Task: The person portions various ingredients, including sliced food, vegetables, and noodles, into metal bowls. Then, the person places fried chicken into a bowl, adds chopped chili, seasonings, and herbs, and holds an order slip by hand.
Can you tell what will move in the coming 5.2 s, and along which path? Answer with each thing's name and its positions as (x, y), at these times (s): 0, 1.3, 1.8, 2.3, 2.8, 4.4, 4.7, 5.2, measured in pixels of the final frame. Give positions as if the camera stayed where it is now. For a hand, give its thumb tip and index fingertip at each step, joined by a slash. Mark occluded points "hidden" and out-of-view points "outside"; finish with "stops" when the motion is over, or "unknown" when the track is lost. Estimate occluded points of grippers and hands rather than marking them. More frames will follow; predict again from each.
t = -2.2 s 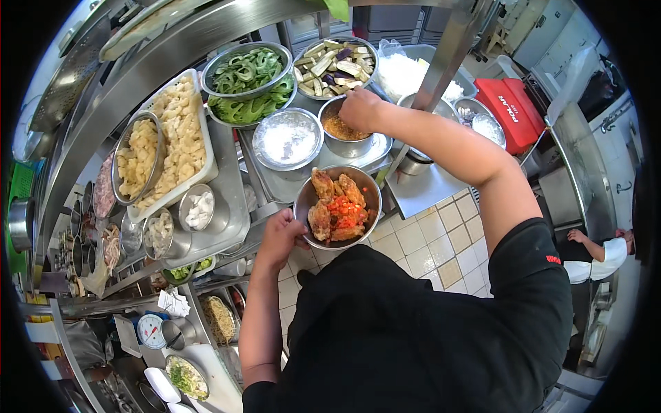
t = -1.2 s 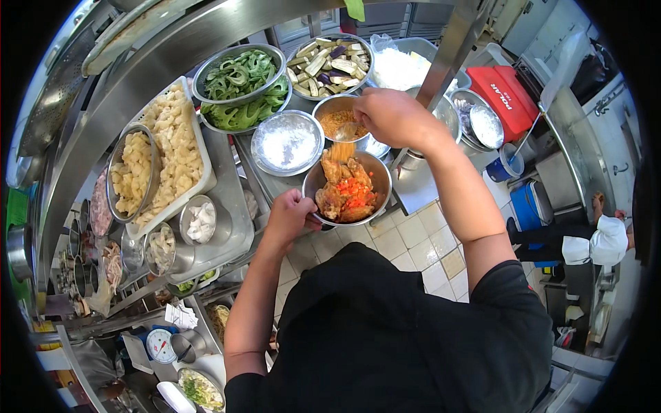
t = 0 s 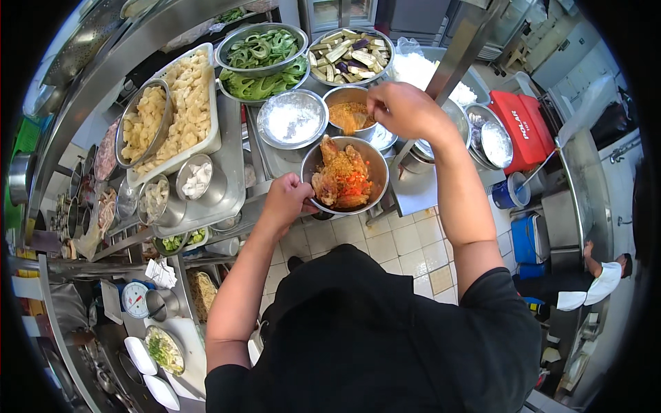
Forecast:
metal bowl of fried chicken: (344, 176) (282, 241) (276, 253) (228, 256) (192, 260) (170, 299) (157, 310) (128, 288)
pinch of green herb leaves: hidden hidden hidden hidden (150, 269) (160, 294) (146, 305) (124, 287)
pinch of green herb leaves: hidden hidden hidden hidden hidden hidden (142, 328) (133, 287)
left hand: (310, 186)/(305, 190) (259, 263)/(254, 267) (252, 278)/(247, 283) (204, 287)/(202, 288) (159, 275)/(156, 280) (163, 314)/(163, 318) (148, 324)/(148, 328) (130, 314)/(129, 315)
right hand: (383, 107)/(378, 107) outside outside unknown

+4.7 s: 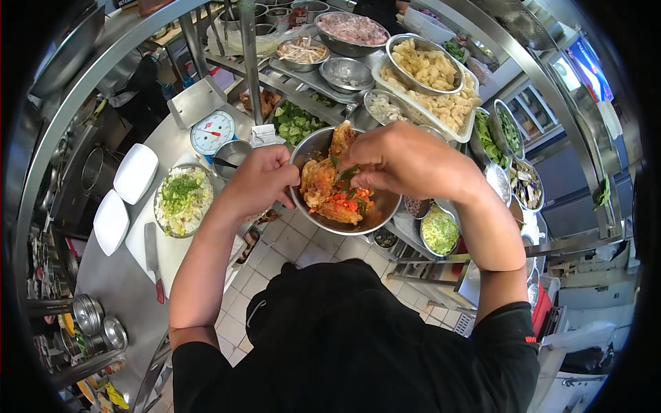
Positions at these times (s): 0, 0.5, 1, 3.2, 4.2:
metal bowl of fried chicken: (344, 181) (290, 122) (298, 93) (286, 47) (304, 35)
pinch of green herb leaves: (335, 162) (283, 115) (291, 90) (279, 47) (296, 34)
pinch of green herb leaves: (348, 180) (300, 129) hidden hidden hidden
left hand: (297, 175)/(289, 177) (247, 139)/(245, 138) (270, 115)/(265, 112) (273, 61)/(271, 67) (289, 49)/(287, 54)
right hand: (365, 175)/(356, 165) (327, 17)/(322, 11) outside (298, 7)/(300, 10) (318, 18)/(323, 17)

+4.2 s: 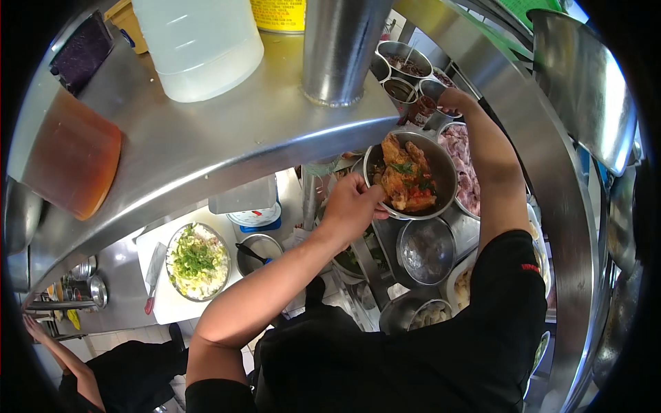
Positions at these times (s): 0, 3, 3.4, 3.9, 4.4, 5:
metal bowl of fried chicken: (410, 176) (423, 176) (409, 175) (409, 147) (413, 194) (172, 360)
pinch of green herb leaves: (402, 167) (417, 164) (404, 164) (402, 139) hidden hidden
left hand: (380, 188)/(374, 194) (402, 183)/(396, 188) (382, 185)/(373, 190) (385, 155)/(380, 161) (386, 210)/(373, 211) (176, 361)/(174, 365)
right hand: (442, 109)/(448, 112) (492, 99)/(491, 100) (442, 102)/(445, 101) (474, 95)/(468, 93) (473, 86)/(473, 81) (432, 183)/(429, 170)

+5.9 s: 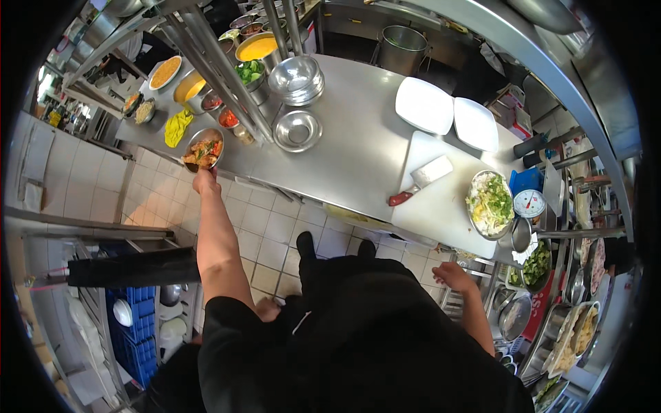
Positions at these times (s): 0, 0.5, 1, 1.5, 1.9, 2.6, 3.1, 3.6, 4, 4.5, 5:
metal bowl of fried chicken: (205, 150) (188, 135) stops
white paper order slip: hidden hidden hidden hidden hidden hidden hidden hidden hidden (94, 83) (119, 95)
left hand: (206, 161)/(207, 164) (187, 143)/(188, 143) (242, 184)/(246, 190) (327, 271)/(331, 250) (384, 258)/(384, 234) (407, 228)/(397, 218) (339, 290)/(342, 271) (295, 284)/(294, 269) (172, 176)/(174, 175) (86, 81)/(88, 79) (111, 93)/(114, 95)
right hand: (436, 271)/(439, 279) (395, 292)/(394, 304) (372, 298)/(378, 293) (375, 306)/(374, 305) (346, 284)/(340, 284) (357, 276)/(354, 276) (349, 286)/(352, 289) (357, 301)/(362, 301) (362, 304)/(370, 308) (302, 264)/(315, 262) (156, 150)/(174, 122)

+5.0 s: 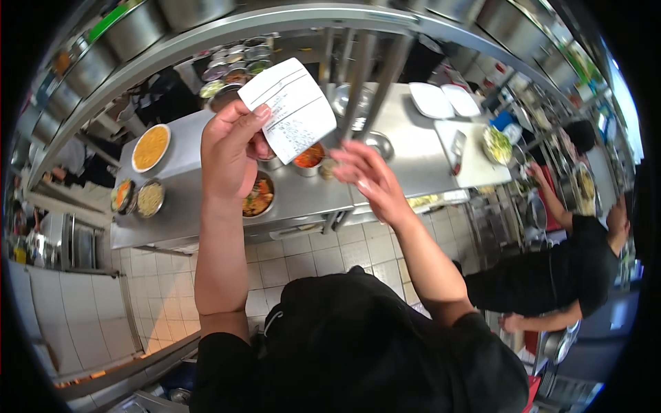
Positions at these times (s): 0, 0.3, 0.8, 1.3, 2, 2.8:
white paper order slip: (289, 109) (370, 127) (398, 144) (398, 109) (369, 68) (369, 62)
left hand: (259, 108)/(261, 112) (351, 102)/(357, 95) (381, 110)/(405, 100) (378, 86)/(390, 85) (353, 45)/(364, 59) (359, 50)/(362, 60)
right hand: (360, 182)/(352, 150) (386, 163)/(376, 148) (411, 176)/(407, 166) (411, 146)/(412, 137) (386, 101)/(380, 100) (381, 85)/(377, 85)

